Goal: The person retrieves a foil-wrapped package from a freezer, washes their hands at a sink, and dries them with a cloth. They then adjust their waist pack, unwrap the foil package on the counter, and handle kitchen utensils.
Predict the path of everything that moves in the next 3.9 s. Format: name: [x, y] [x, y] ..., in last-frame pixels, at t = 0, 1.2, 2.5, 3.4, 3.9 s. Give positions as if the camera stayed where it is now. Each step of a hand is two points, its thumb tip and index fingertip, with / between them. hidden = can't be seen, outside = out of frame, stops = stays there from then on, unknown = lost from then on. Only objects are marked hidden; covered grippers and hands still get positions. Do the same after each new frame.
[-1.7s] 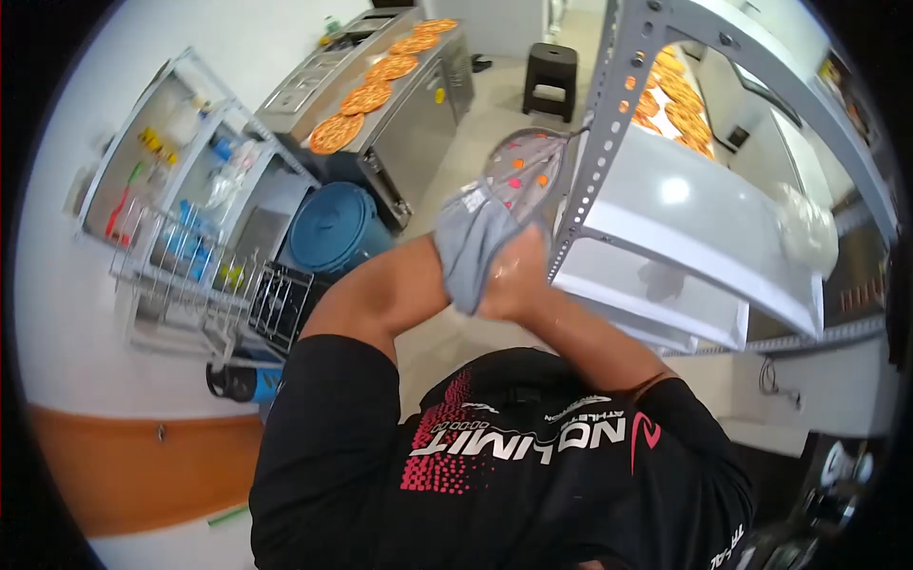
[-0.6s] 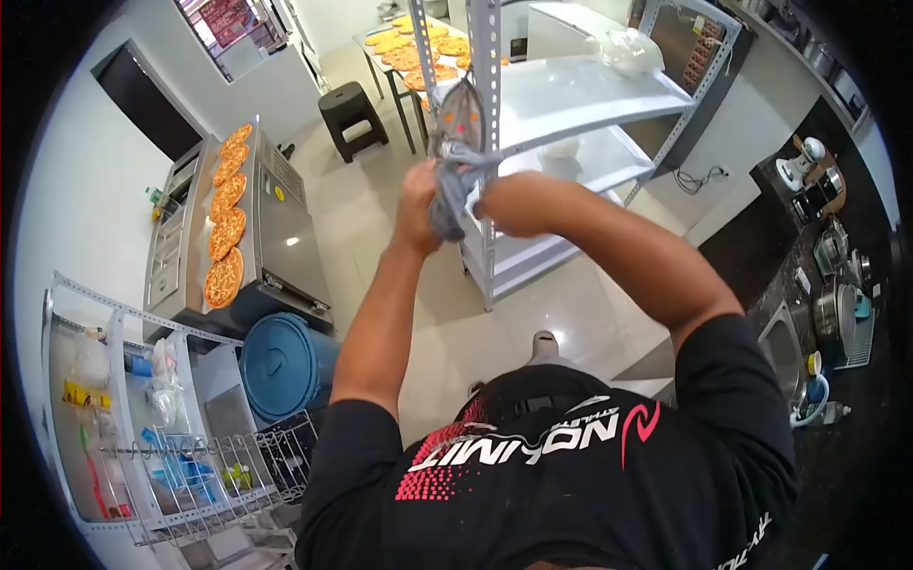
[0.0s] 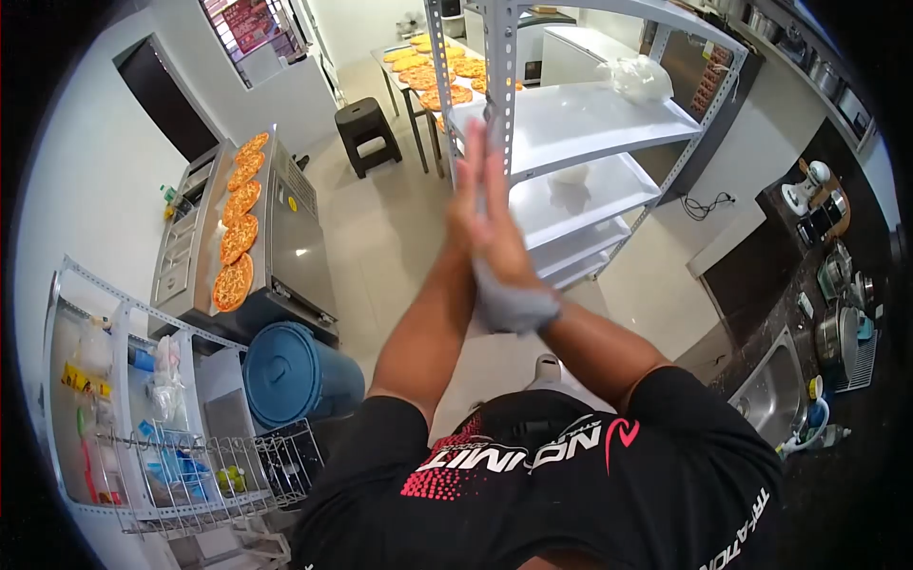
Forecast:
grey hand towel: [506, 296] [469, 254] [491, 170] [442, 268] [481, 223]
left hand: [473, 171]/[493, 133] [425, 151]/[452, 123] [493, 226]/[500, 197] [420, 179]/[433, 150] [517, 275]/[498, 255]
right hand: [453, 238]/[469, 175] [453, 216]/[447, 157] [467, 190]/[457, 186] [428, 247]/[413, 206] [512, 295]/[493, 266]

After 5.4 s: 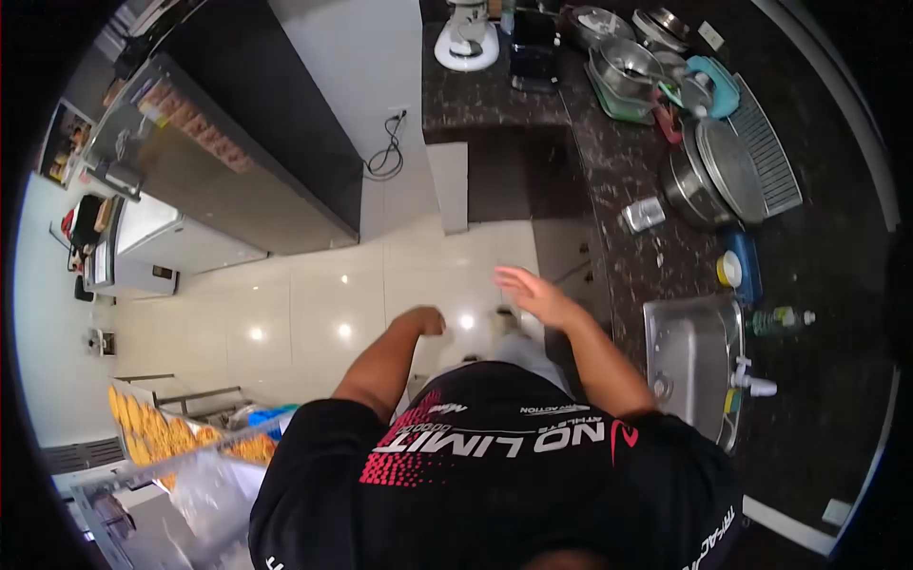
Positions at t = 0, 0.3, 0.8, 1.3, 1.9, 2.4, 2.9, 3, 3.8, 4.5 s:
left hand: [435, 333]/[439, 328] [393, 333]/[398, 333] [315, 352]/[314, 351] [254, 366]/[254, 364] [167, 371]/[168, 370] [108, 389]/[113, 396] [82, 365]/[85, 368] [80, 365]/[83, 367] [60, 314]/[62, 312] [62, 335]/[64, 333]
right hand: [516, 297]/[501, 285] [481, 252]/[470, 249] [292, 234]/[288, 237] [241, 242]/[248, 241] [203, 286]/[209, 287] [82, 325]/[84, 329] [74, 340]/[75, 343] [73, 341]/[75, 343] [71, 311]/[72, 312] [61, 328]/[61, 328]

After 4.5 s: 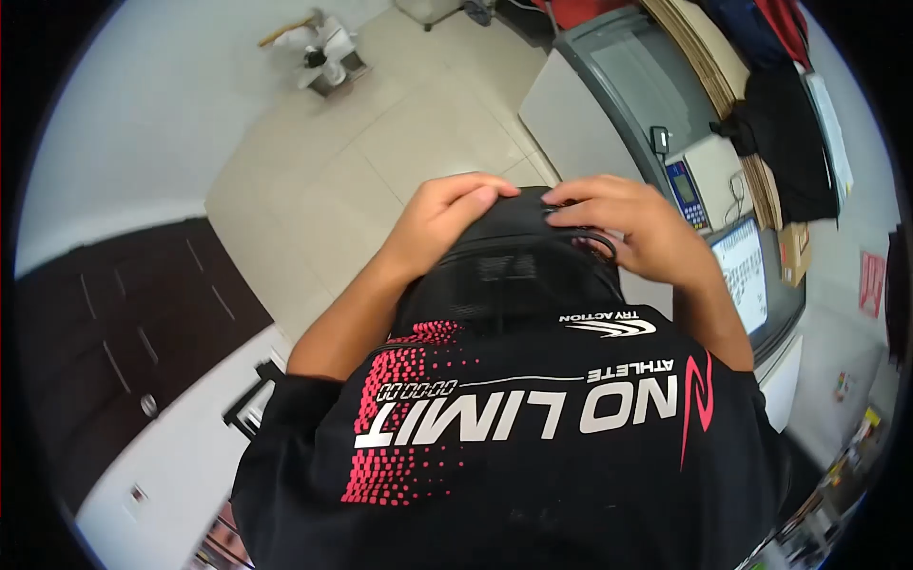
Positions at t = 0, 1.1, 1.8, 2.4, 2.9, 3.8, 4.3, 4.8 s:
left hand: [490, 197]/[511, 201] [713, 137]/[711, 149] [741, 148]/[739, 168] [734, 133]/[740, 149] [746, 130]/[744, 143] [734, 123]/[732, 135] [736, 123]/[732, 133] [726, 109]/[727, 121]
right hand: [592, 237]/[587, 229] [719, 260]/[727, 252] [747, 217]/[755, 197] [746, 195]/[753, 176] [755, 155]/[759, 134] [767, 115]/[750, 115] [760, 129]/[748, 124] [748, 131]/[739, 126]

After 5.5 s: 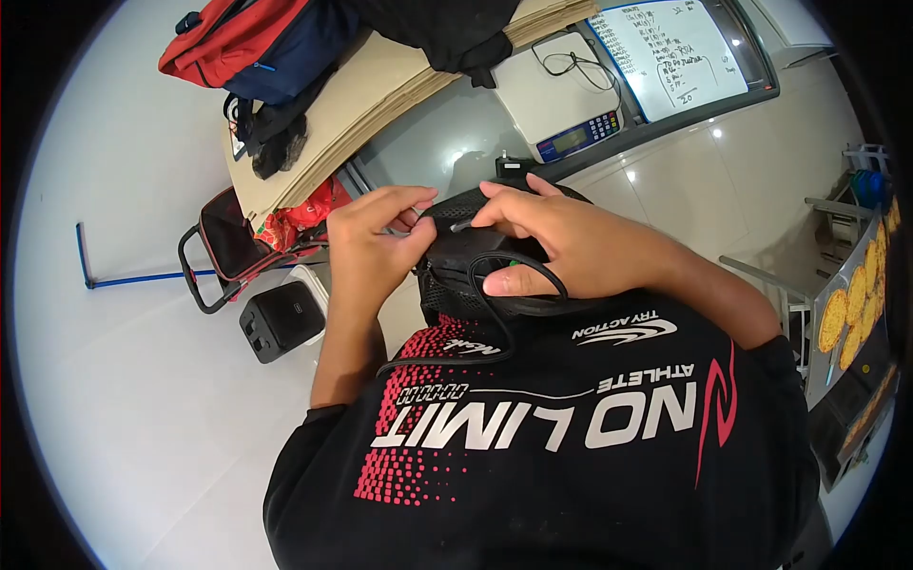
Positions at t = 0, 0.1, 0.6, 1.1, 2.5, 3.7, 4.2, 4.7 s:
left hand: [417, 229]/[426, 200] [413, 228]/[421, 203] [426, 227]/[432, 215] [462, 223]/[472, 210] [497, 247]/[486, 225] [416, 332]/[408, 338] [412, 396]/[409, 397] [422, 296]/[422, 286]
right hand: [501, 278]/[491, 234] [497, 281]/[480, 233] [592, 246]/[561, 204] [619, 214]/[620, 211] [575, 234]/[577, 232] [456, 223]/[457, 222] [463, 245]/[456, 246] [433, 232]/[422, 240]

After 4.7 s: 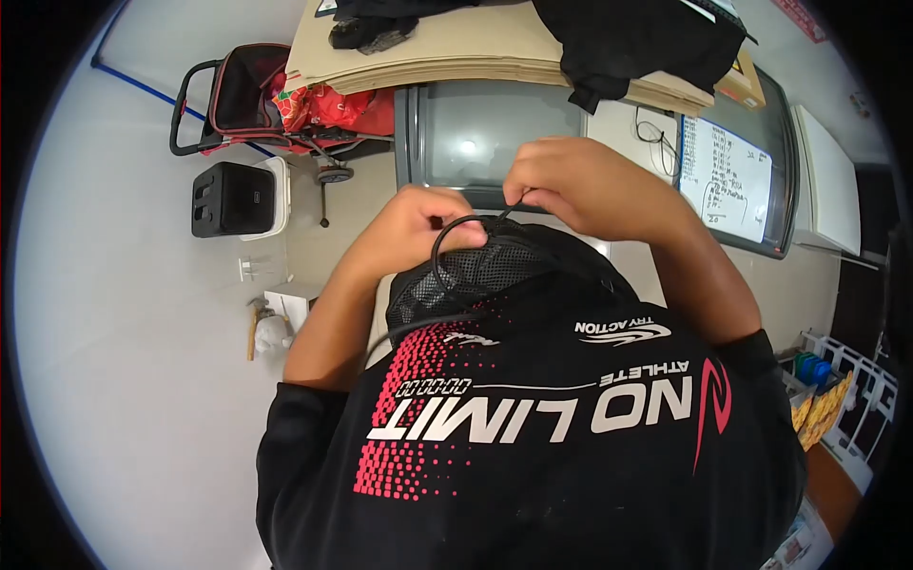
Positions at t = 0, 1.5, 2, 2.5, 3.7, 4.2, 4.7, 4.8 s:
left hand: [474, 243]/[476, 234] [377, 386]/[376, 382] [387, 347]/[389, 349] [518, 257]/[518, 261] [759, 410]/[753, 407] [837, 372]/[835, 372] [864, 352]/[862, 355] [866, 340]/[864, 343]
right hand: [541, 193]/[532, 193] [652, 317]/[648, 314] [639, 332]/[637, 323] [619, 295]/[617, 295] [740, 440]/[742, 433] [828, 394]/[829, 389] [861, 366]/[861, 361] [863, 360]/[863, 355]

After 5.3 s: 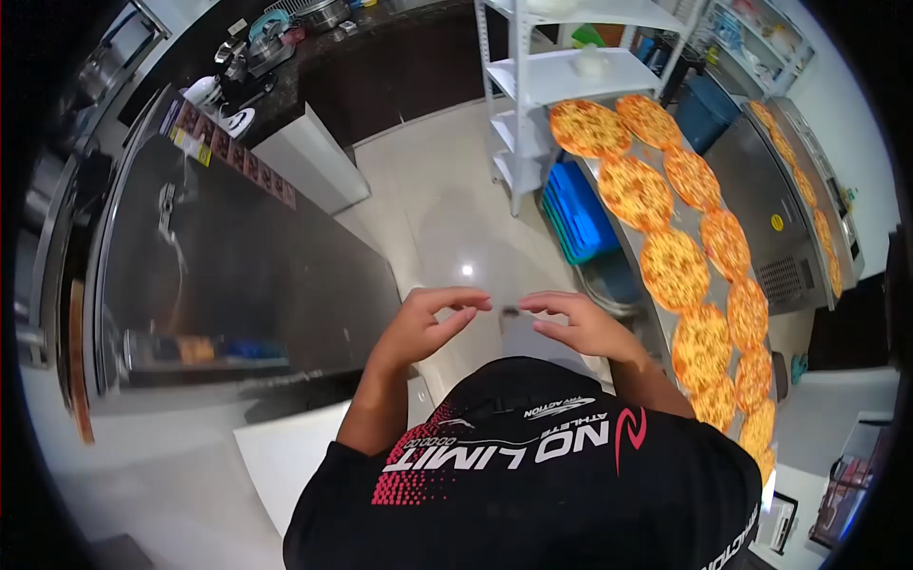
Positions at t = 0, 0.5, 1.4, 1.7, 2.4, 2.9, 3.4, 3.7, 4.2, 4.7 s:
foil-wrapped package: [348, 27] [348, 27] [348, 27] [351, 25] [342, 4] [338, 7] [331, 20] [313, 26] stops
left hand: [471, 314]/[485, 301] [354, 103]/[362, 99] [348, 27]/[352, 23] [343, 18]/[348, 12] [342, 6]/outside [338, 10]/[338, 1] [333, 23]/[332, 18] [314, 26]/[312, 27] [275, 36]/[275, 35] [278, 30]/[279, 28]
right hand: [541, 324]/[524, 306] [386, 77]/[377, 79] [366, 10]/[362, 11] [357, 12]/[354, 13] [345, 0]/outside [341, 6]/[342, 1] [337, 21]/[335, 19] [298, 19]/[294, 18] [286, 24]/[281, 27] [287, 19]/[282, 20]

